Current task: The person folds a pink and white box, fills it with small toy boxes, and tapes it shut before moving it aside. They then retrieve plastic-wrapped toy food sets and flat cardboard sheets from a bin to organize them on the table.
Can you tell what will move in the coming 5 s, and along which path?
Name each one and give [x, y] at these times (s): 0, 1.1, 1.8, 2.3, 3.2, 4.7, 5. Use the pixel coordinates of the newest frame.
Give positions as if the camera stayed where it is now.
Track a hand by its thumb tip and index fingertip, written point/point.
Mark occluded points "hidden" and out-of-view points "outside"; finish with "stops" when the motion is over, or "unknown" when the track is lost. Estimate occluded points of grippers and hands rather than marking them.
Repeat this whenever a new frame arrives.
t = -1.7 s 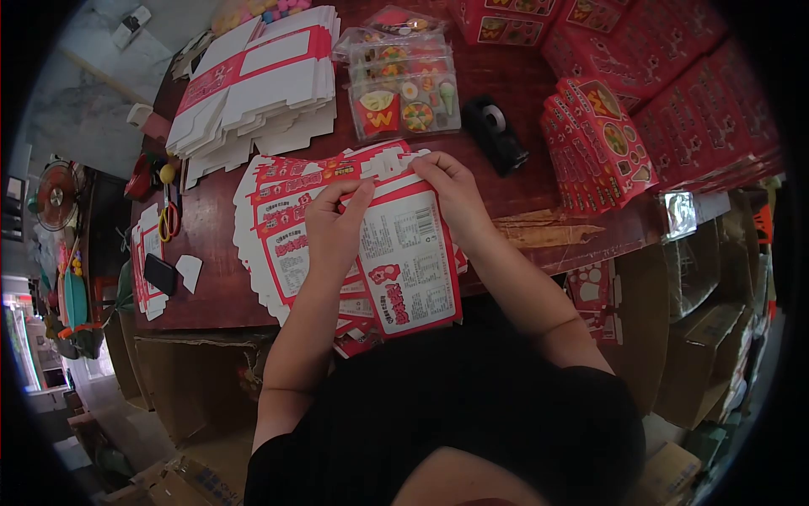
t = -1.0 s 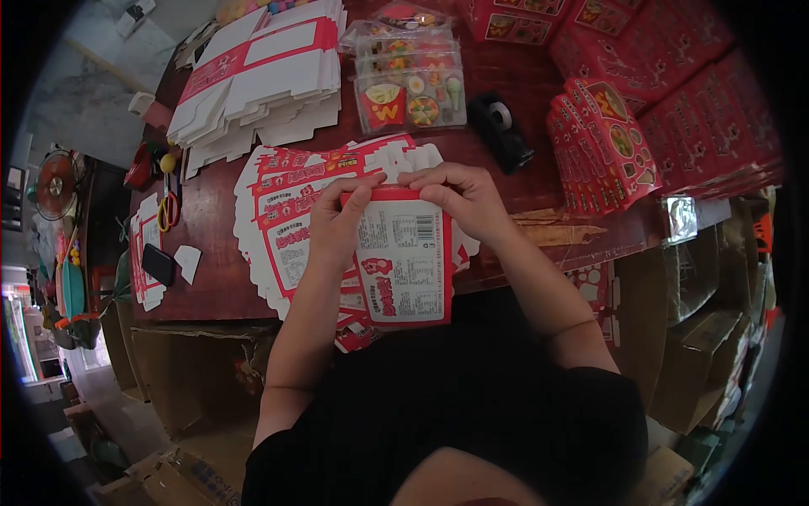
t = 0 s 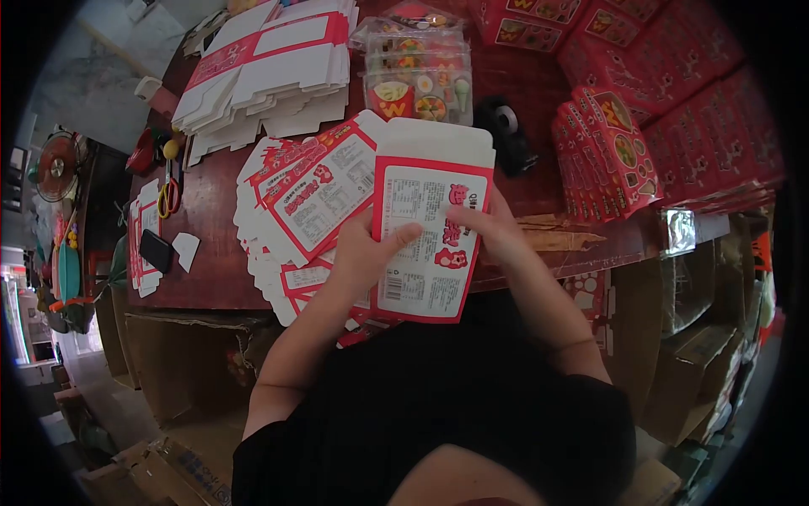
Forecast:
pink and white toy box: [430, 237] [419, 261] [376, 233] [381, 230] [398, 253] [380, 159] [397, 164]
left hand: [414, 227]/[402, 210] [386, 188]/[379, 181] [291, 174]/[310, 174] [297, 164]/[318, 167] [415, 173]/[409, 175] [294, 179]/[307, 167] [306, 178]/[322, 166]
right hand: [450, 208]/[462, 163] [430, 185]/[434, 177] [539, 145]/[535, 137] [535, 150]/[534, 150] [439, 207]/[405, 152] [517, 173]/[515, 165] [485, 173]/[495, 123]

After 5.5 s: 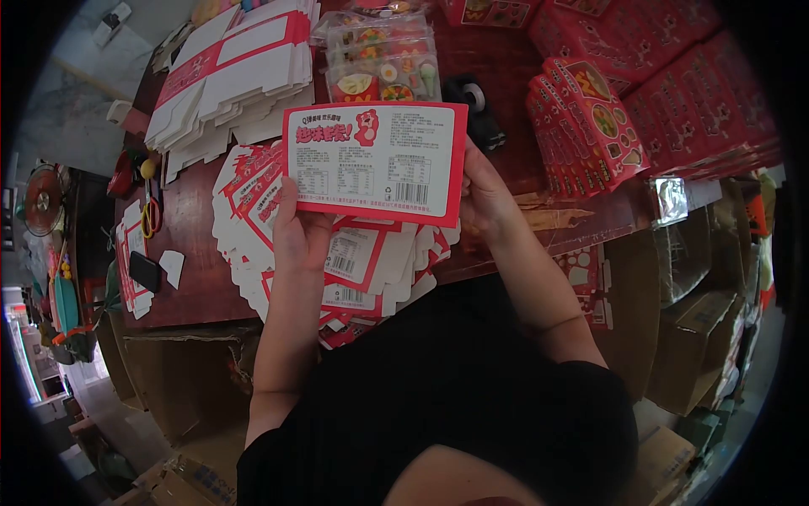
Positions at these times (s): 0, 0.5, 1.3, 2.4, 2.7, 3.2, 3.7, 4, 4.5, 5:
pink and white toy box: [374, 162] [430, 128] [613, 103] stops
flat pink and white box: [263, 200] [263, 200] [321, 196] [355, 230] [327, 227] [327, 228] [330, 228] [334, 223] [322, 192] [316, 177]
plastic-wrapped toy food tray: [384, 80] [384, 80] [384, 80] [384, 80] [381, 91] [381, 100] [441, 54] [420, 105] [395, 159] [355, 179]
left hand: [281, 178]/[301, 164] [437, 241]/[438, 190] [295, 175]/[287, 169] [346, 255]/[323, 210] [314, 229]/[312, 213] [314, 227]/[311, 214] [316, 226]/[314, 212] [322, 222]/[319, 206] [300, 192]/[280, 175] [321, 224]/[320, 188]
right hand: [470, 144]/[441, 121] [528, 157]/[523, 103] [460, 170]/[469, 136] [377, 156]/[372, 152] [410, 69]/[409, 51] [409, 126]/[379, 72] [434, 101]/[439, 39] [450, 111]/[439, 88] [422, 160]/[418, 134] [410, 190]/[383, 178]

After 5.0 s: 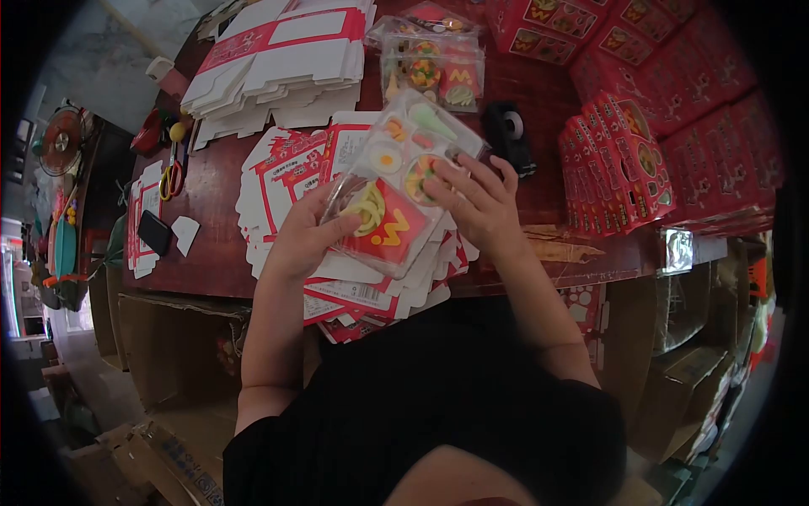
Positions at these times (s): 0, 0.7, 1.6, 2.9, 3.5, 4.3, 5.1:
plastic-wrapped toy food tray: [402, 181] [397, 216] [388, 244] [393, 251] [384, 235] [358, 218] [368, 223]
left hand: [362, 217]/[363, 183] [347, 239]/[326, 192] [350, 272]/[347, 261] [374, 320]/[380, 318] [313, 247]/[300, 212] [288, 224]/[285, 201] [308, 222]/[299, 202]
right hand: [448, 201]/[428, 185] [461, 205]/[471, 167] [474, 217]/[471, 191] [532, 166]/[510, 173] [464, 222]/[441, 197] [492, 165]/[490, 151] [439, 227]/[445, 223]

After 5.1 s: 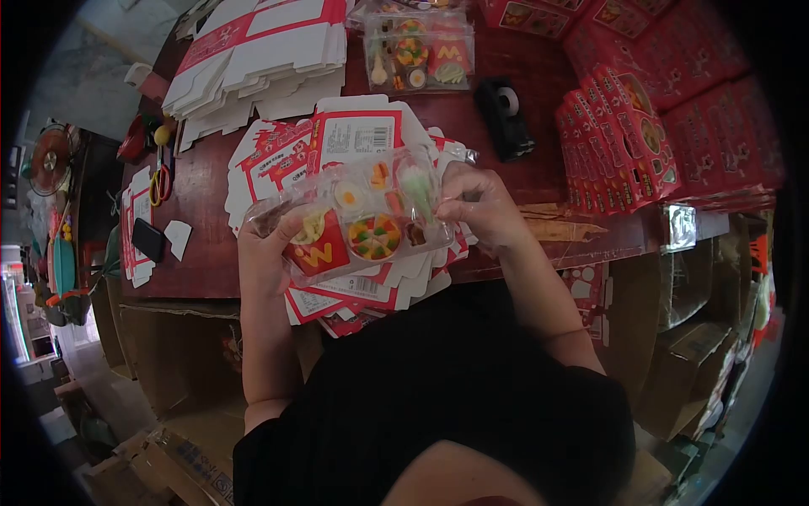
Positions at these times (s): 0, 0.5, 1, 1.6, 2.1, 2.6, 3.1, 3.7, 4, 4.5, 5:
flat pink and white box: [355, 149] [355, 149] [355, 149] [355, 149] [355, 149] [355, 149] [355, 149] [355, 149] [362, 172] [352, 175] [342, 172]
plastic-wrapped toy food tray: [358, 218] [358, 219] [358, 220] [358, 225] [372, 227] [380, 206] [410, 210] [593, 173] [725, 271] hidden hidden
left hand: [296, 219]/[285, 198] [294, 221]/[287, 200] [293, 218]/[285, 201] [295, 220]/[291, 200] [303, 219]/[308, 193] [323, 208]/[321, 182] [352, 205]/[352, 181] [456, 215]/[454, 158] [378, 177]/[343, 141] [363, 187]/[313, 136] [352, 180]/[301, 130]
right hand: [435, 215]/[441, 211] [438, 222]/[440, 213] [439, 207]/[435, 185] [435, 226]/[438, 213] [443, 232]/[444, 217] [544, 158]/[504, 171] [462, 163]/[438, 161] [608, 247]/[625, 206] [719, 283]/[725, 285] [703, 239]/[715, 252] [683, 262]/[676, 250]

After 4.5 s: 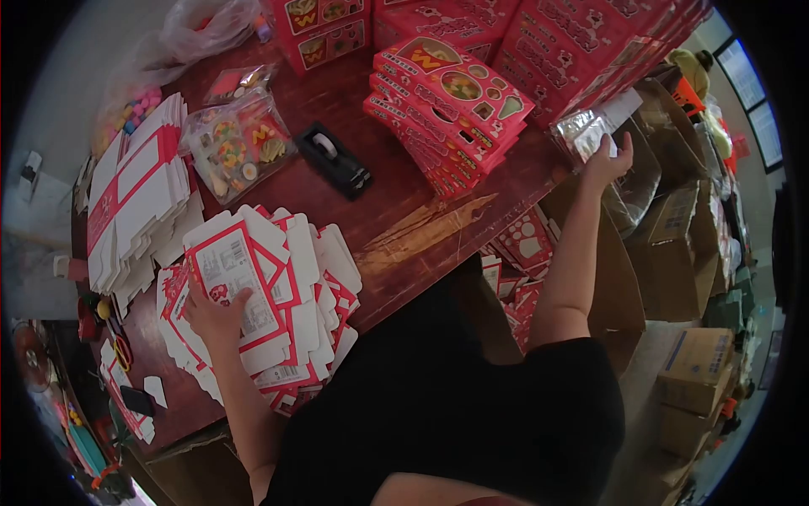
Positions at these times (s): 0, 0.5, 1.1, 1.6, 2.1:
plastic-wrapped toy food tray: hidden hidden [527, 228] [519, 238] [568, 227]
left hand: [245, 294]/[189, 275] [236, 291]/[181, 273] [258, 273]/[214, 255] [313, 210]/[266, 189] [314, 212]/[266, 187]
right hand: [602, 135]/[624, 138] [602, 166]/[589, 160] [542, 255]/[539, 257] [524, 241]/[529, 247] [570, 240]/[575, 235]

